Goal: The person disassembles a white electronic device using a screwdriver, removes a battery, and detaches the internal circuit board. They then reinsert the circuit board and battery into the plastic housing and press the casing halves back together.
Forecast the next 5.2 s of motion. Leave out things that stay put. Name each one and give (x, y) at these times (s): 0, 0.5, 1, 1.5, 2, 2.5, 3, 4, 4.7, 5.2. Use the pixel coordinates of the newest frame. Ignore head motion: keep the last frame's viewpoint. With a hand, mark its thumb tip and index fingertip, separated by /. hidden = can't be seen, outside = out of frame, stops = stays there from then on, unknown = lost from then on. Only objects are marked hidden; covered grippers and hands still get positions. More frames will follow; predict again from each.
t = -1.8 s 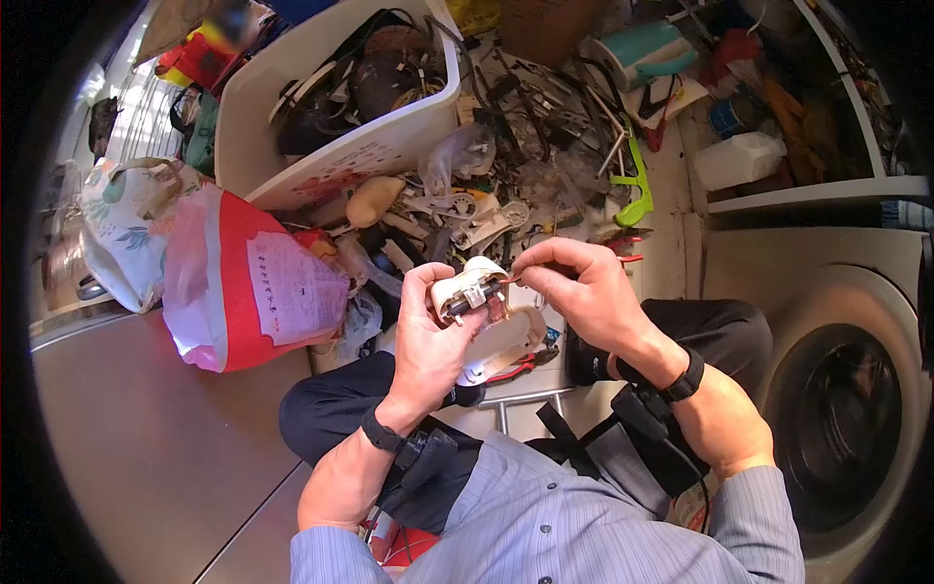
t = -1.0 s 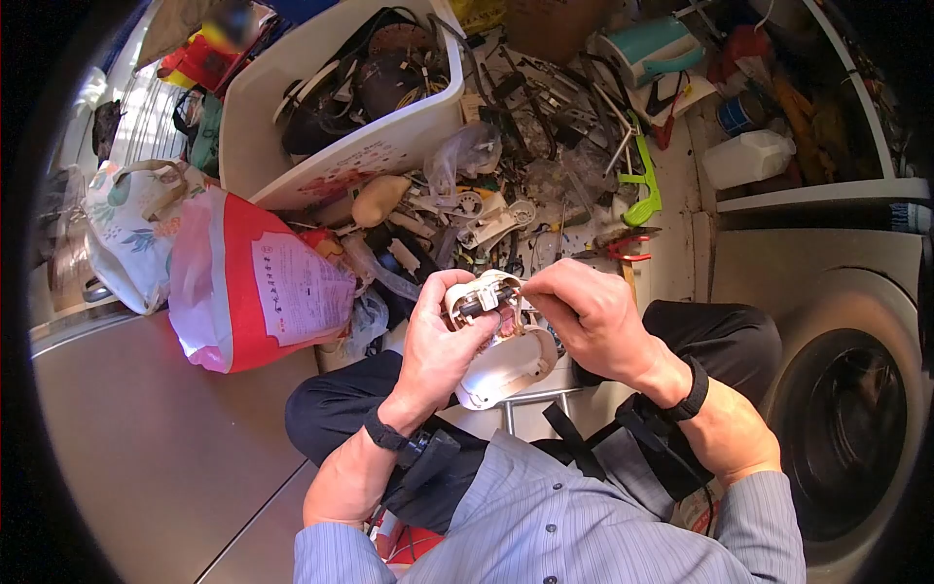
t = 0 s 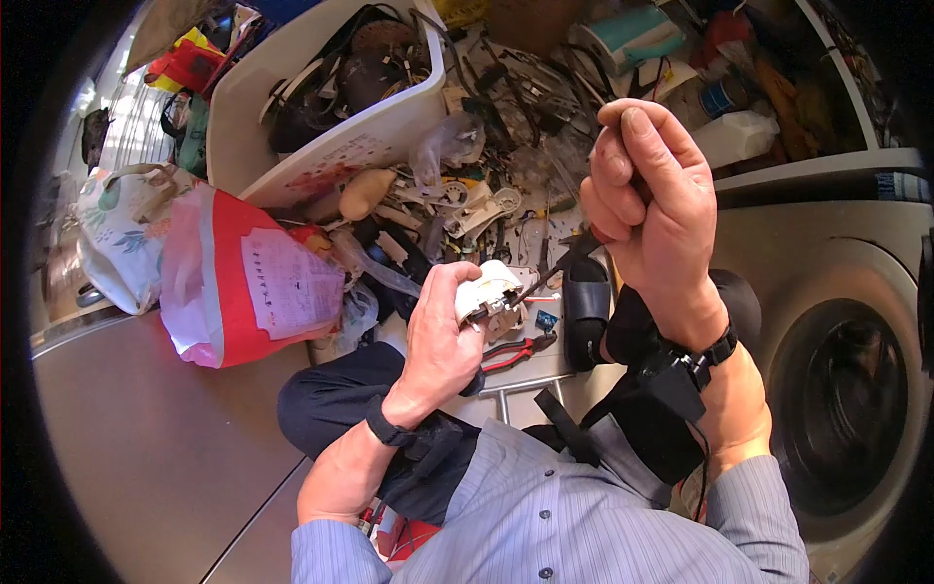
white hinged plastic device housing: (489, 299) (513, 344) (483, 319) (494, 290) (481, 300) (473, 290) (490, 312) stops
red and black screwdriver: (572, 254) (567, 255) (545, 276) (525, 239) (505, 263) (536, 207) (567, 239) (544, 275) (534, 290) (534, 280)
small white plastic clip: (492, 283) (503, 286) (474, 278) (493, 282) hidden hidden hidden hidden hidden hidden
left hand: (480, 317)/(474, 276) (517, 324)/(501, 274) (488, 310)/(462, 258) (509, 298)/(482, 245) (510, 325)/(481, 265) (497, 309)/(465, 264) (520, 325)/(482, 290) (522, 321)/(483, 302) (519, 317)/(480, 297) (520, 323)/(478, 304)
right hand: (638, 113)/(607, 111) (582, 151)/(570, 139) (562, 289)/(563, 261) (519, 287)/(537, 263) (505, 310)/(516, 282) (551, 209)/(563, 161) (580, 187)/(590, 137) (533, 247)/(570, 189) (524, 282)/(534, 243) (523, 241)/(549, 223)

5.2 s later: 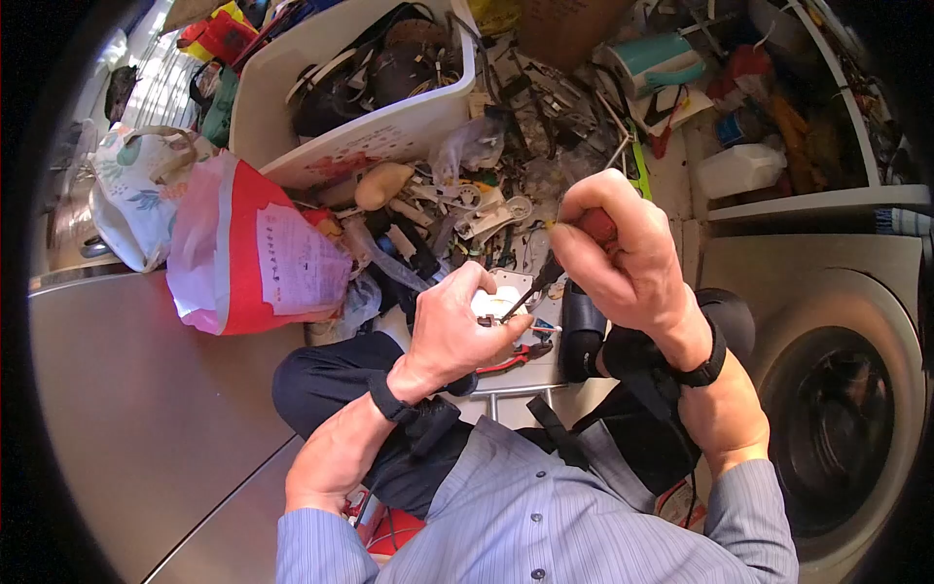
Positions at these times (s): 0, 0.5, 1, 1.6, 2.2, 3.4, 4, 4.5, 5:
red and black screwdriver: (552, 269) (550, 287) (554, 287) (549, 288) (557, 287) (556, 276) (548, 277) (559, 271) (547, 269)
right hand: (545, 233)/(570, 219) (555, 254)/(567, 243) (563, 255)/(575, 245) (562, 273)/(575, 258) (568, 262)/(574, 243) (566, 246)/(569, 223) (545, 246)/(558, 236) (563, 237)/(570, 226) (556, 232)/(559, 226)

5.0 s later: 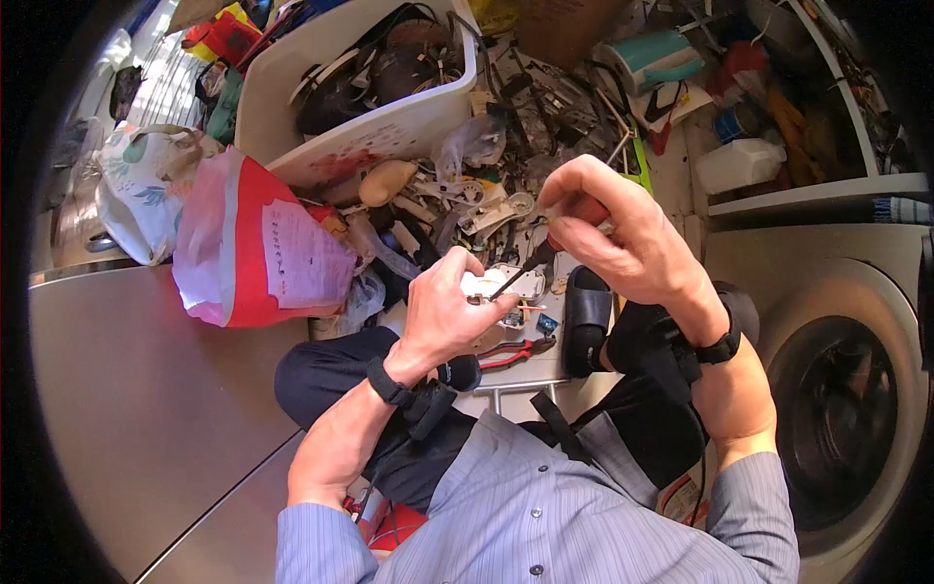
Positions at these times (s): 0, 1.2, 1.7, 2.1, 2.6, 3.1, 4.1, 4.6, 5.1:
white hinged plastic device housing: (486, 295) (478, 285) (477, 284) (476, 283) (475, 278) (477, 287) (480, 279) (482, 282) (487, 287)
red and black screwdriver: (544, 253) (539, 240) (541, 238) (540, 239) (534, 234) (533, 242) (537, 242) (538, 239) (542, 233)
left hand: (514, 298)/(475, 278) (503, 283)/(466, 268) (504, 285)/(466, 268) (503, 284)/(464, 266) (500, 281)/(462, 265) (504, 288)/(466, 271) (504, 282)/(465, 264) (506, 286)/(469, 265) (514, 300)/(475, 264)
right hand: (552, 216)/(556, 211) (550, 212)/(558, 197) (547, 205)/(552, 187) (547, 206)/(557, 189) (544, 212)/(541, 192) (544, 209)/(535, 184) (550, 210)/(535, 186) (551, 220)/(544, 191) (550, 210)/(556, 182)

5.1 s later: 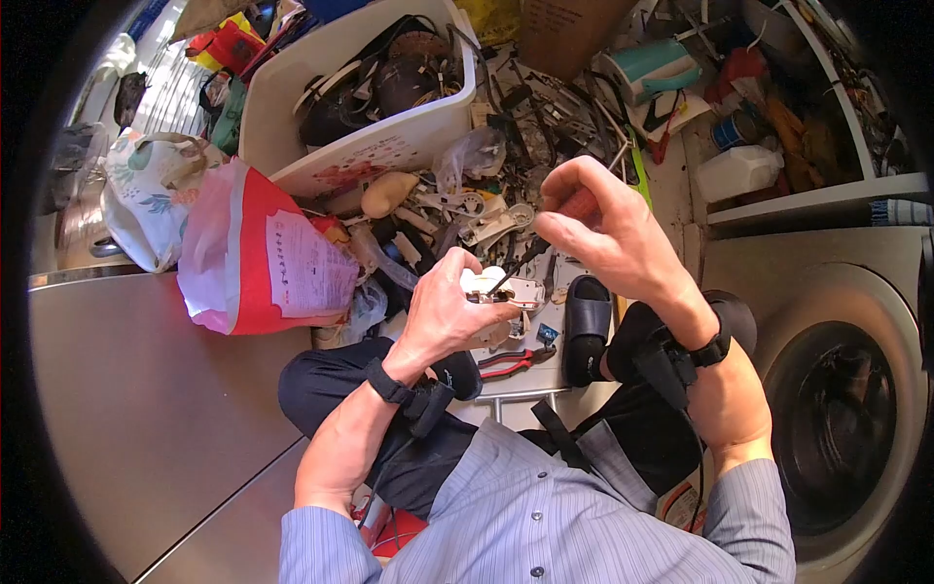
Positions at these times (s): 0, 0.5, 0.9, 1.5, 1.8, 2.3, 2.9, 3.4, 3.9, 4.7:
white hinged plastic device housing: (486, 298) (490, 305) (491, 308) (488, 305) (486, 304) (485, 297) (491, 315) (501, 318) (506, 381) (488, 378)
dark-framed rectangular panel: hidden hidden hidden hidden hidden hidden hidden (529, 241) (516, 250) (503, 294)
left hand: (512, 310)/(474, 276) (507, 323)/(480, 280) (507, 323)/(485, 285) (503, 320)/(483, 280) (503, 315)/(479, 275) (497, 312)/(483, 246) (491, 296)/(477, 255) (498, 299)/(490, 258) (501, 357)/(493, 344) (500, 359)/(493, 328)
right hand: (544, 224)/(551, 196) (546, 231)/(541, 194) (541, 238)/(541, 213) (534, 199)/(528, 189) (545, 199)/(549, 201) (509, 298)/(522, 289) (523, 312)/(544, 316) (556, 262)/(564, 260) (538, 266)/(539, 269) (522, 264)/(525, 287)

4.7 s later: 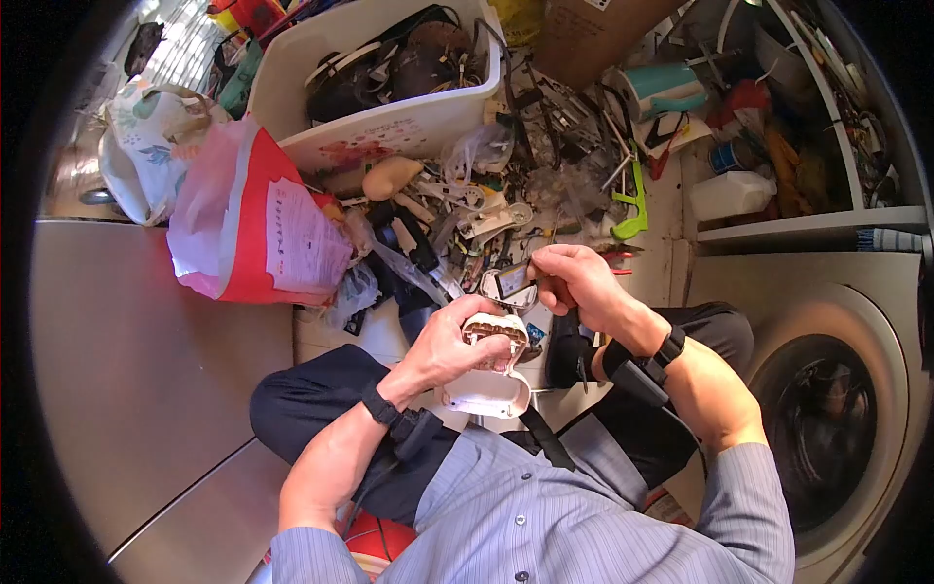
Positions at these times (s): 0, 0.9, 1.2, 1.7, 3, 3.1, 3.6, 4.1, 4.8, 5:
white hinged plastic device housing: (490, 365) (484, 307) (499, 358) (498, 353) (502, 326) (502, 325) (509, 328) stops
dark-framed rectangular panel: (514, 280) (503, 314) (504, 365) (491, 352) (495, 338) (495, 337) (498, 333) (504, 320) (501, 329) (498, 330)
small white plastic clip: hidden hidden hidden hidden hidden hidden (374, 286) (421, 318) (424, 309) (414, 288)
left hand: (505, 346)/(497, 315) (479, 322)/(492, 275) (499, 314)/(492, 304) (491, 293)/(493, 292) (373, 294)/(374, 295) (372, 297)/(374, 296) (373, 285)/(376, 279) (400, 320)/(417, 300) (400, 315)/(411, 296) (394, 294)/(402, 278)
right hand: (536, 253)/(536, 276) (520, 314)/(531, 330) (517, 358)/(526, 359) (511, 347)/(517, 353) (516, 337)/(523, 335) (516, 338)/(523, 334) (522, 329)/(528, 330) (528, 324)/(531, 330) (525, 330)/(523, 324) (522, 331)/(528, 328)

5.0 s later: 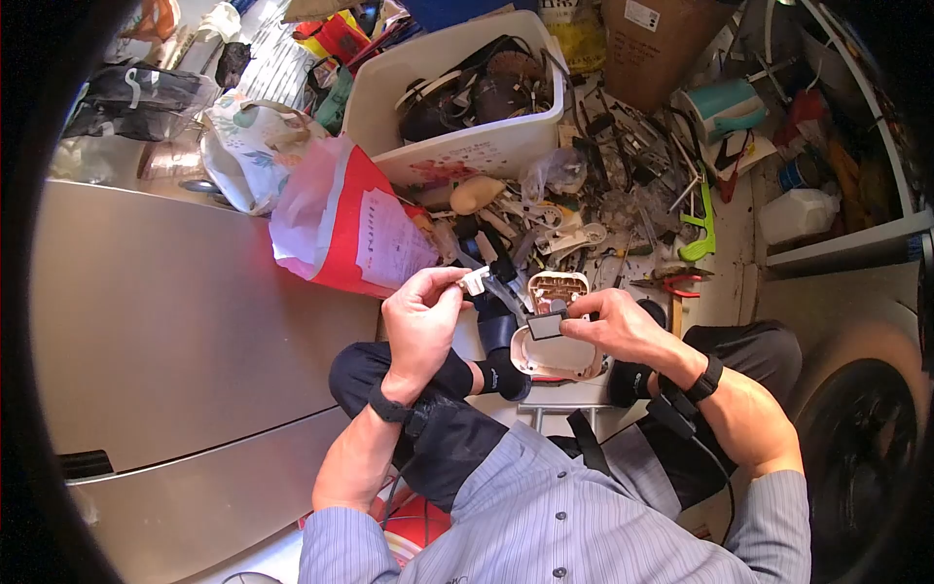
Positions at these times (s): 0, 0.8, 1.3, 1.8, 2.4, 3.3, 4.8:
white hinged plastic device housing: (559, 327) (558, 301) (581, 290) (585, 290) (585, 287) (579, 298) (508, 247)
dark-framed rectangular panel: (547, 326) (557, 305) (604, 265) (608, 272) (605, 281) (612, 270) (584, 311)
left hand: (457, 283)/(465, 271) (543, 262)/(552, 242) (553, 256)/(562, 233) (563, 262)/(567, 235) (566, 267)/(567, 238) (560, 254)/(572, 258) (493, 230)/(501, 214)
right hand: (566, 327)/(575, 328) (581, 306)/(574, 306) (619, 269)/(615, 280) (617, 275)/(622, 293) (614, 281)/(614, 294) (619, 280)/(615, 287) (588, 316)/(590, 320)

